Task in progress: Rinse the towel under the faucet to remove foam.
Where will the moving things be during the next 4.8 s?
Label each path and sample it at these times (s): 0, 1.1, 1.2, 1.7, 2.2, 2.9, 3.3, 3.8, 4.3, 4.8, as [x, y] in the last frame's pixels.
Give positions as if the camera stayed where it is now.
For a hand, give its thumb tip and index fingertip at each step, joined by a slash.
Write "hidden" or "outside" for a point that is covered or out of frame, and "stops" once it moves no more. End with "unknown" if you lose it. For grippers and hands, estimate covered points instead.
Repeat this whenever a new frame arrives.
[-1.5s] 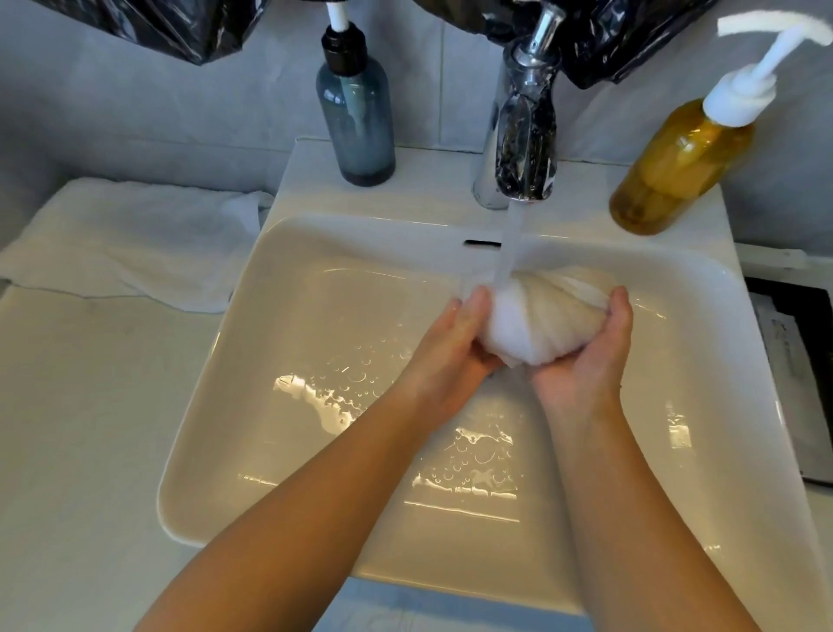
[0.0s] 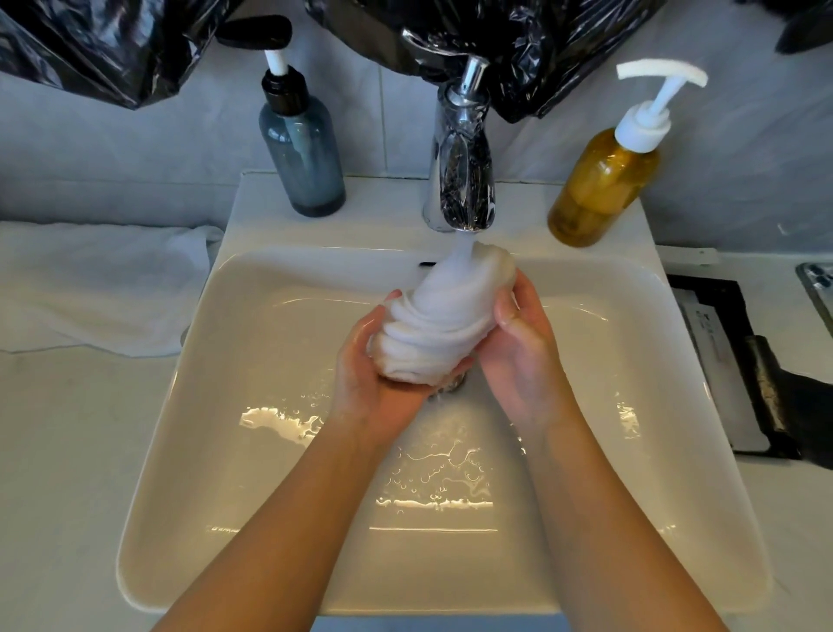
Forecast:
wet white towel: [442, 317] [449, 330] [434, 323] [430, 339] [454, 330] [423, 346] [430, 347] [445, 316] [456, 342] [451, 347]
left hand: [396, 307]/[418, 290] [407, 301]/[423, 307] [393, 305]/[402, 300] [410, 354]/[401, 327] [387, 304]/[449, 316] [349, 311]/[435, 326] [434, 362]/[410, 314] [468, 392]/[433, 297] [450, 408]/[461, 359] [448, 397]/[462, 364]
right hand: [486, 284]/[479, 266] [498, 279]/[480, 266] [490, 267]/[478, 257] [481, 283]/[451, 292] [503, 255]/[465, 266] [487, 259]/[436, 269] [487, 261]/[419, 299] [449, 281]/[451, 261] [474, 271]/[451, 274] [469, 275]/[436, 276]

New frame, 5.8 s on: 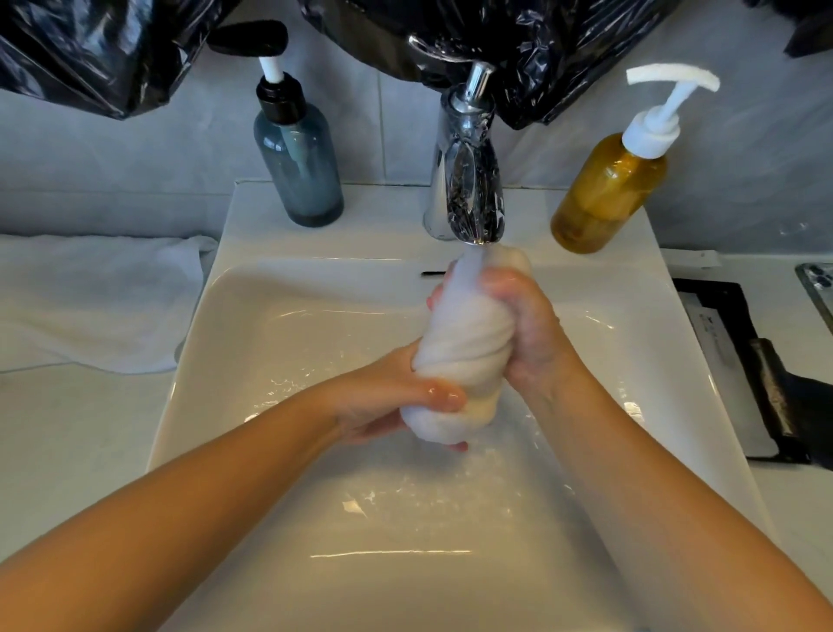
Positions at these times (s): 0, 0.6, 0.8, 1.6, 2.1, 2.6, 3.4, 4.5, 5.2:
wet white towel: [465, 345] [477, 336] [471, 357] [469, 329] [483, 352] [442, 352] [394, 347] [406, 337] [513, 337]
left hand: [466, 414]/[485, 365] [465, 398]/[457, 302] [467, 431]/[478, 346] [492, 339]/[439, 271] [435, 321]/[460, 320] [402, 342]/[431, 317] [352, 323]/[361, 326] [342, 321]/[364, 311] [459, 334]/[466, 314]
right hand: [464, 288]/[440, 274] [491, 301]/[493, 287] [473, 316]/[465, 293] [507, 297]/[483, 300] [514, 316]/[516, 307] [466, 304]/[463, 303] [419, 298]/[422, 295] [474, 292]/[451, 279] [579, 314]/[552, 302]

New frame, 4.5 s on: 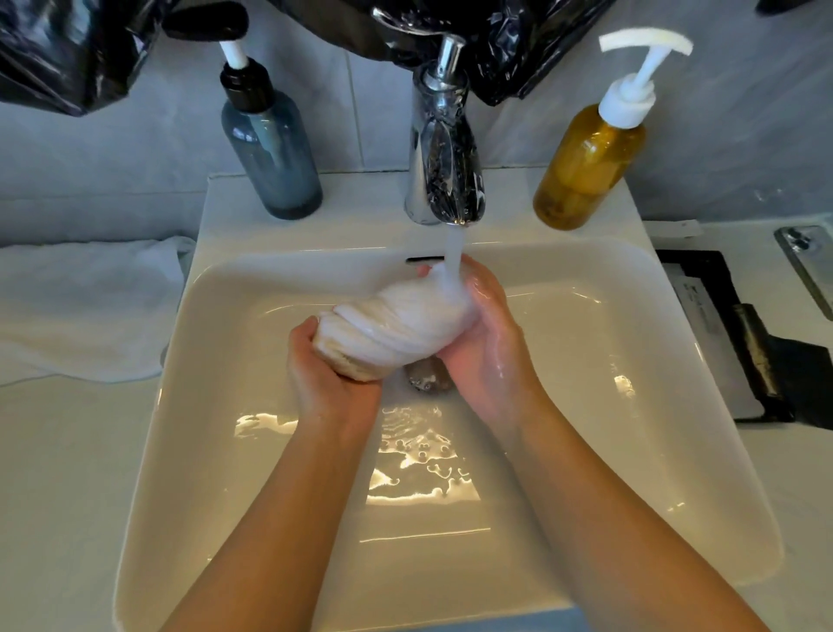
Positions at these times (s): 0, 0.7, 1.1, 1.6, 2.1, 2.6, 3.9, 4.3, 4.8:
wet white towel: [394, 324] [502, 318] [461, 317] [405, 315] [414, 306] [488, 304] [421, 310] [462, 327] [429, 325]
left hand: [328, 313]/[350, 301] [448, 318]/[453, 298] unknown
right hand: [459, 275]/[436, 264] [565, 291]/[538, 281] unknown

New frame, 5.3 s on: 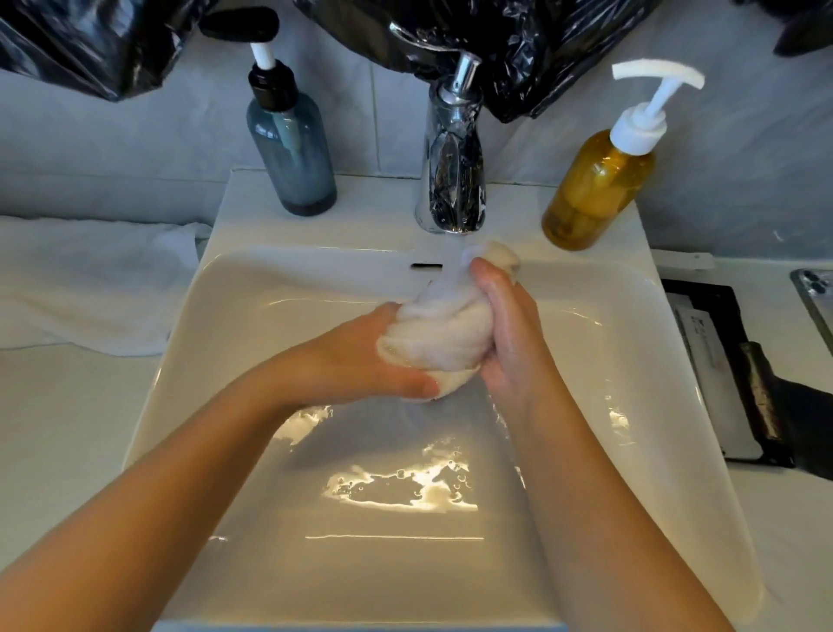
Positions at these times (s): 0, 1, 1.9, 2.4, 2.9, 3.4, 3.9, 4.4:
wet white towel: [445, 326] [429, 354] [455, 336] [428, 340] [447, 351] [433, 349] [442, 348] [444, 351]
left hand: [446, 396]/[452, 336] [449, 377]/[446, 345] [475, 400]/[460, 335] [444, 412]/[426, 340] [440, 405]/[459, 372] [431, 411]/[419, 365] [433, 425]/[455, 390] [459, 411]/[458, 398]
right hand: [462, 266]/[455, 266] [454, 276]/[439, 276] [479, 256]/[441, 273] [440, 302]/[417, 295] [473, 283]/[421, 284] [432, 296]/[412, 286] [460, 288]/[427, 285] [468, 269]/[436, 278]

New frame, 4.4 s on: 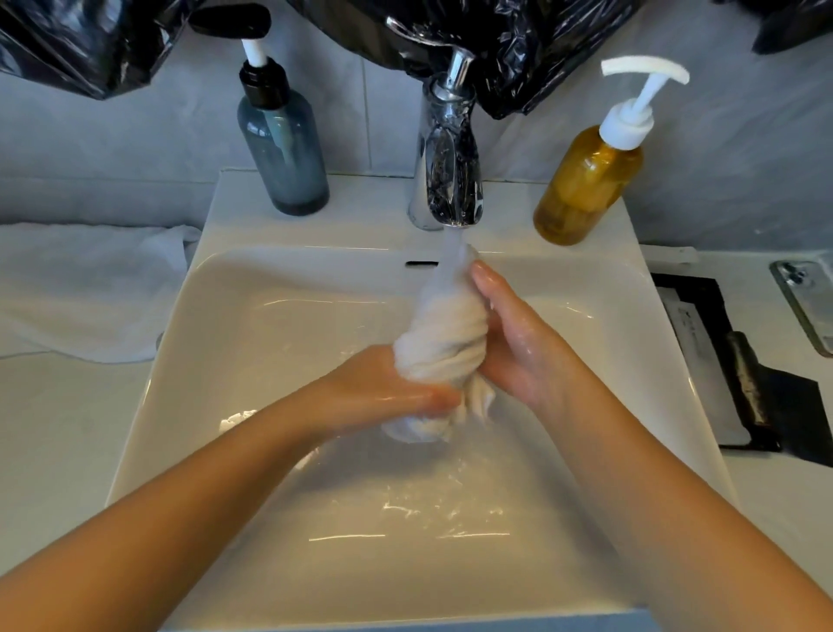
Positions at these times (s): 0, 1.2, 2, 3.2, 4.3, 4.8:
wet white towel: [442, 347] [443, 339] [440, 356] [437, 341] [414, 334] [384, 328]
left hand: [460, 405]/[458, 394] [441, 408]/[449, 392] [440, 435]/[459, 386] [413, 394]/[408, 334] [366, 307]/[394, 299] [309, 298]/[344, 299]
right hand: [464, 264]/[431, 275] [451, 271]/[425, 272] [423, 296]/[413, 304] [474, 268]/[470, 283] [446, 278]/[448, 278] [410, 320]/[435, 275]

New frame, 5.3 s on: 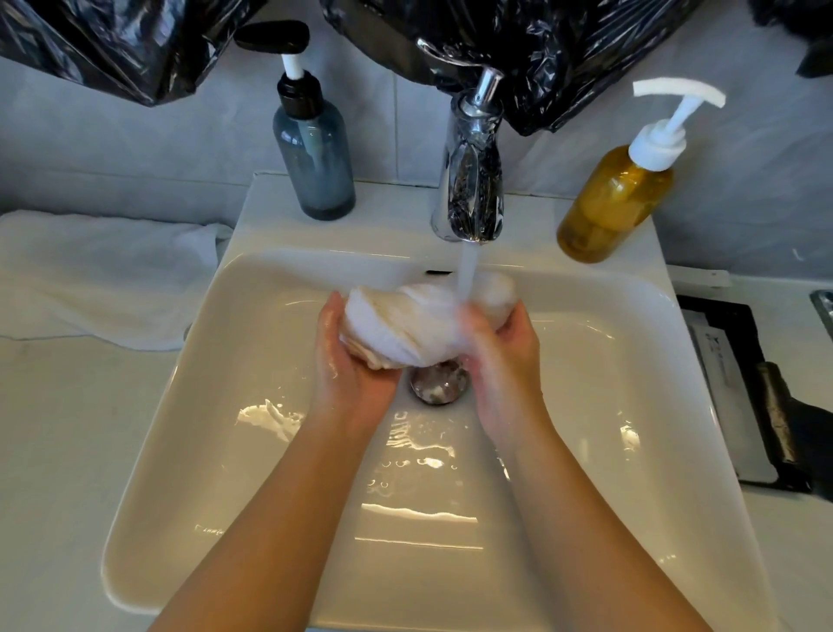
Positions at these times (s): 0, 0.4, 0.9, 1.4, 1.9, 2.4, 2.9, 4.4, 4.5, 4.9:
wet white towel: [423, 322] [509, 334] [424, 326] [432, 335] [426, 346] [444, 337] [496, 341] [434, 369] [446, 370] [469, 363]
left hand: [346, 291]/[395, 288] [457, 329]/[474, 326] [358, 313]/[403, 308] [374, 334]/[376, 347] [365, 325]/[391, 316] [381, 305]/[418, 314] [459, 319]/[458, 312] unknown
right hand: [449, 308]/[465, 290] [557, 286]/[538, 289] [447, 311]/[458, 268] [448, 320]/[461, 288] [490, 298]/[441, 302] [486, 288]/[458, 290] [568, 299]/[532, 295] [449, 314]/[446, 315] [461, 308]/[472, 309] [477, 337]/[466, 324]

